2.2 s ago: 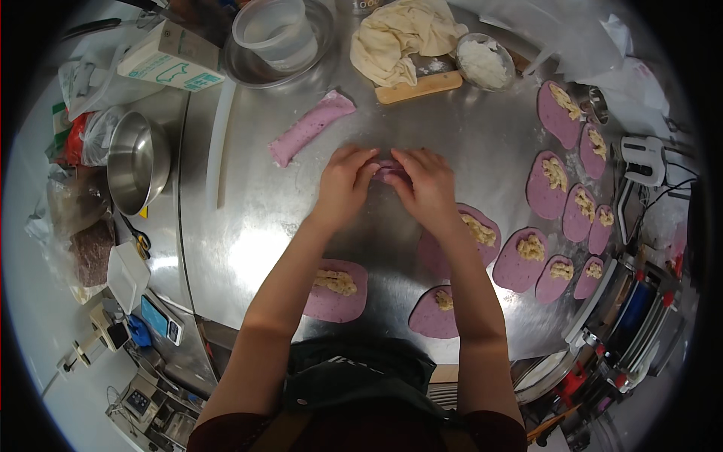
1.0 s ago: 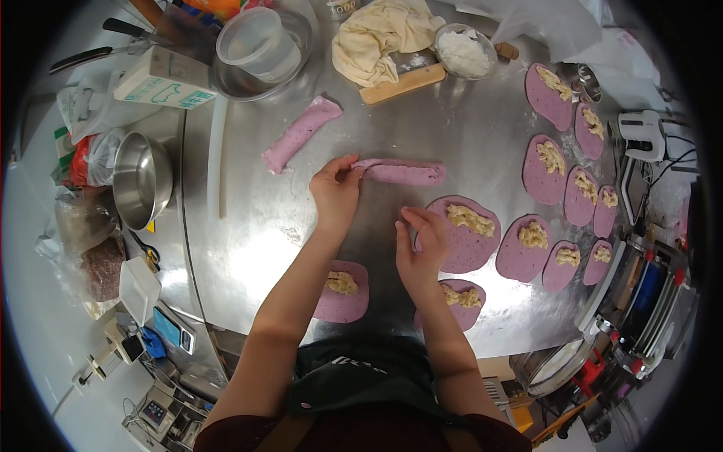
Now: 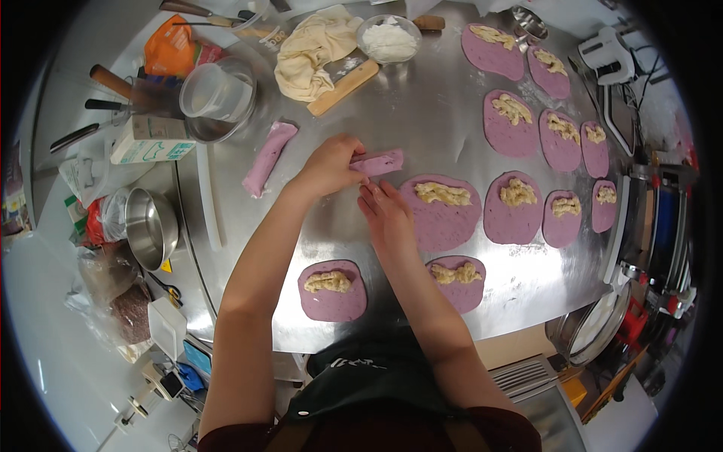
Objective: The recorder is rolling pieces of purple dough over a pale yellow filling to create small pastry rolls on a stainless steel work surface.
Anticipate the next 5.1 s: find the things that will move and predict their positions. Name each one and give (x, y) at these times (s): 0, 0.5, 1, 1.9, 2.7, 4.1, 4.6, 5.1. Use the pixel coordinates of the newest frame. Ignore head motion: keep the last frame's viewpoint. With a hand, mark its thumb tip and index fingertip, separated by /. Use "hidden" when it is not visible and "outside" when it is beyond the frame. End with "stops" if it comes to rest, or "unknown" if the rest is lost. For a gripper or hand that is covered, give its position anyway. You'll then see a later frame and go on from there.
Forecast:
purple dough roll: (361, 166) (362, 168) (364, 172) (361, 165) (366, 181) (393, 253) (352, 189) (337, 190)
left hand: (361, 177)/(360, 151) (352, 170)/(353, 156) (356, 167)/(355, 154) (366, 180)/(363, 147) (364, 194)/(365, 165) (371, 258)/(364, 243) (341, 219)/(331, 203) (329, 196)/(326, 180)
right hand: (379, 190)/(378, 181) (385, 161)/(385, 148) (373, 162)/(372, 160) (364, 227)/(364, 222) (363, 229)/(362, 225) (419, 241)/(379, 226) (370, 183)/(358, 168) (352, 186)/(351, 171)

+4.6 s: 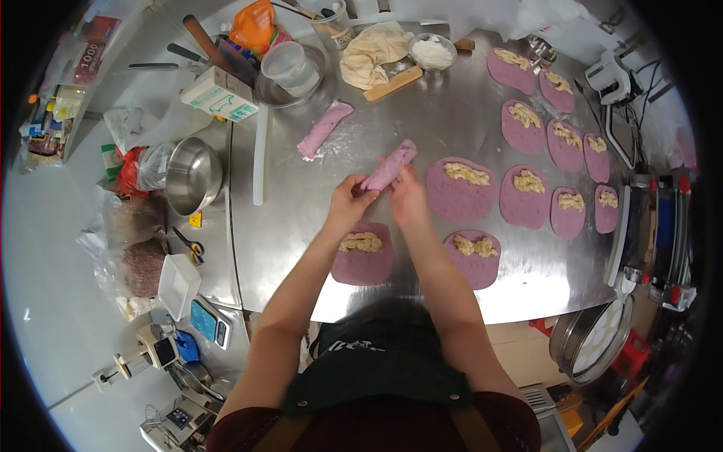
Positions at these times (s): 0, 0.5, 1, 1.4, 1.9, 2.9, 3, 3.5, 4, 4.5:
purple dough roll: (389, 167) (376, 166) (378, 170) (365, 169) (364, 171) (382, 165) (386, 165) (383, 168) (379, 167) (391, 166)
left hand: (376, 191)/(368, 179) (367, 172)/(367, 157) (371, 169)/(372, 159) (361, 174)/(358, 160) (354, 169)/(355, 162) (373, 175)/(373, 156) (378, 169)/(380, 155) (378, 164)/(378, 157) (370, 167)/(372, 159) (386, 165)/(387, 157)
right hand: (405, 162)/(395, 153) (390, 164)/(390, 151) (382, 165)/(381, 161) (367, 167)/(366, 161) (369, 164)/(369, 161) (401, 165)/(399, 151) (404, 164)/(403, 149) (390, 162)/(390, 157) (391, 161)/(391, 154) (401, 162)/(403, 153)

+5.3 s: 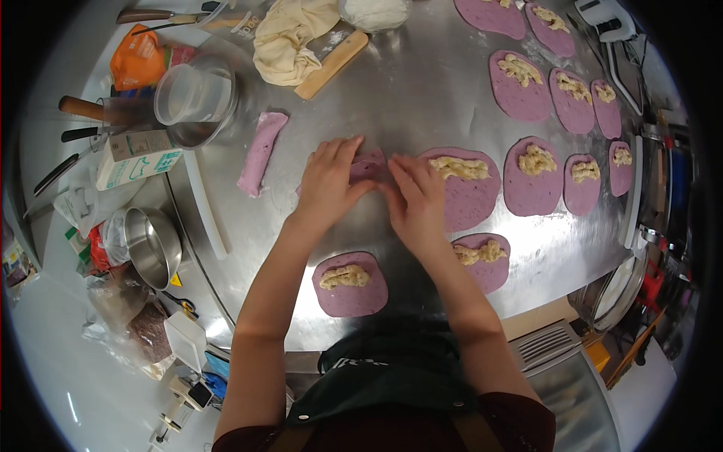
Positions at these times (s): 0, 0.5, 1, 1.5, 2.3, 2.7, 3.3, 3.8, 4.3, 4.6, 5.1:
purple dough roll: (355, 171) (348, 173) (356, 198) (399, 302) (428, 356) (425, 343) (423, 354) (419, 340) (428, 349) (428, 343) (421, 342)
left hand: (370, 181)/(360, 141) (352, 182)/(345, 163) (337, 200)/(330, 182) (368, 299)/(385, 281) (426, 367)/(456, 344) (408, 398)/(450, 380) (430, 370)/(446, 349) (432, 344)/(447, 318) (427, 348)/(442, 300) (432, 341)/(448, 304) (433, 340)/(452, 307)
right hand: (386, 186)/(388, 171) (360, 211)/(365, 189) (342, 234)/(345, 185) (389, 321)/(377, 280) (416, 360)/(406, 327) (414, 370)/(401, 339) (405, 359)/(398, 327) (402, 355)/(394, 322) (417, 360)/(398, 328) (414, 354)/(400, 325) (404, 350)/(393, 321)

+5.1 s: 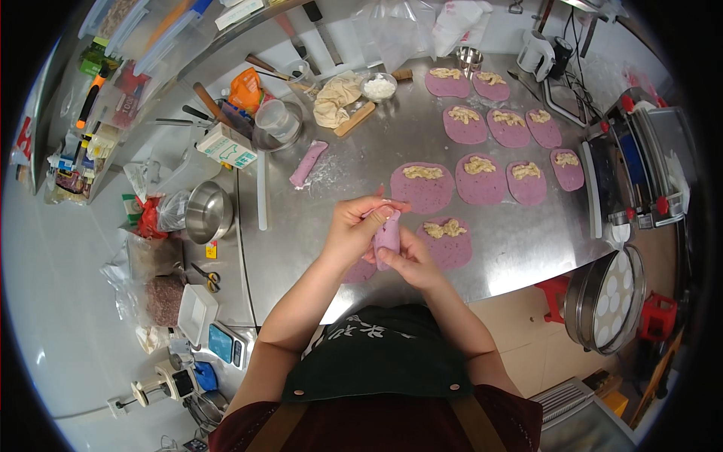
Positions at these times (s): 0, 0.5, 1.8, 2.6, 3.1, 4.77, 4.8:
purple dough roll: (387, 235) (386, 234) (387, 230) (391, 220) (401, 199) (329, 167) (332, 166)
left hand: (388, 210)/(398, 193) (390, 222)/(403, 208) (382, 201)/(394, 188) (390, 201)/(392, 185) (357, 206)/(362, 199) (329, 192)/(327, 187) (329, 193)/(326, 188)
right hand: (378, 253)/(371, 230) (376, 254)/(369, 229) (380, 243)/(371, 225) (423, 211)/(382, 205) (435, 194)/(403, 181) (351, 166)/(361, 161) (353, 166)/(364, 161)

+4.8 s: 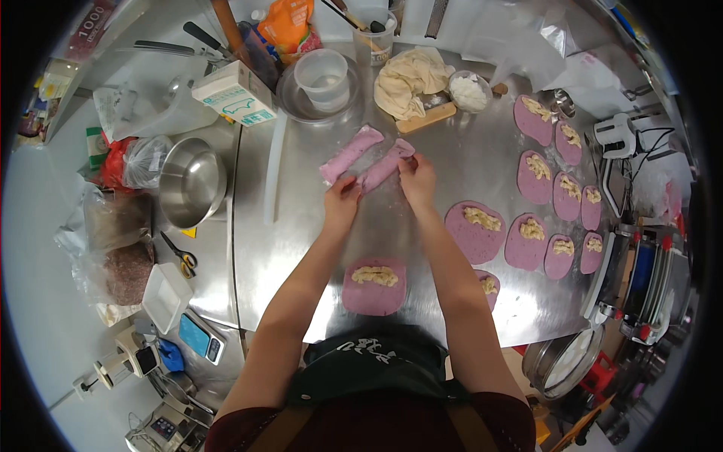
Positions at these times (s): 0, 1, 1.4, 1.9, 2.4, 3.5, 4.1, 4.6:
left hand: (359, 187)/(354, 177) (367, 191)/(360, 177) (339, 231)/(337, 220) (340, 259)/(341, 249) (355, 247)/(360, 242) (372, 251)/(372, 248) (368, 259)/(371, 257) (375, 254)/(377, 252)
right hand: (395, 162)/(408, 158) (413, 155)/(419, 147) (418, 210)/(422, 203) (410, 274)/(417, 264) (409, 251)/(407, 245) (397, 254)/(396, 249) (398, 261)/(398, 261) (397, 256)/(396, 254)

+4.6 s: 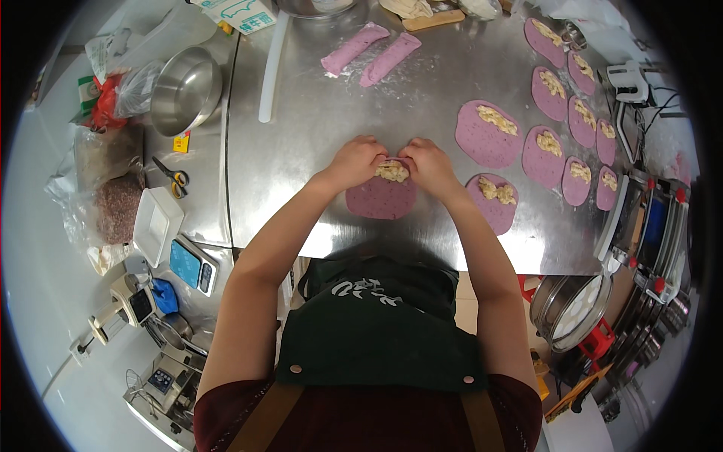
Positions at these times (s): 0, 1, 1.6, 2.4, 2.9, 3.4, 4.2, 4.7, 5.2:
left hand: (380, 157)/(383, 156) (371, 160)/(375, 157) (360, 158)/(361, 158) (376, 165)/(376, 161) (375, 170)/(378, 165) (367, 172)/(370, 168) (368, 186)/(376, 169) (366, 192)/(376, 175) (365, 194)/(376, 174)
right hand: (405, 159)/(403, 157) (396, 163)/(399, 161) (395, 168)/(397, 166) (396, 169)/(398, 167) (399, 175)/(399, 171) (390, 174)/(389, 169) (391, 188)/(390, 174) (399, 189)/(395, 176) (393, 190)/(393, 174)

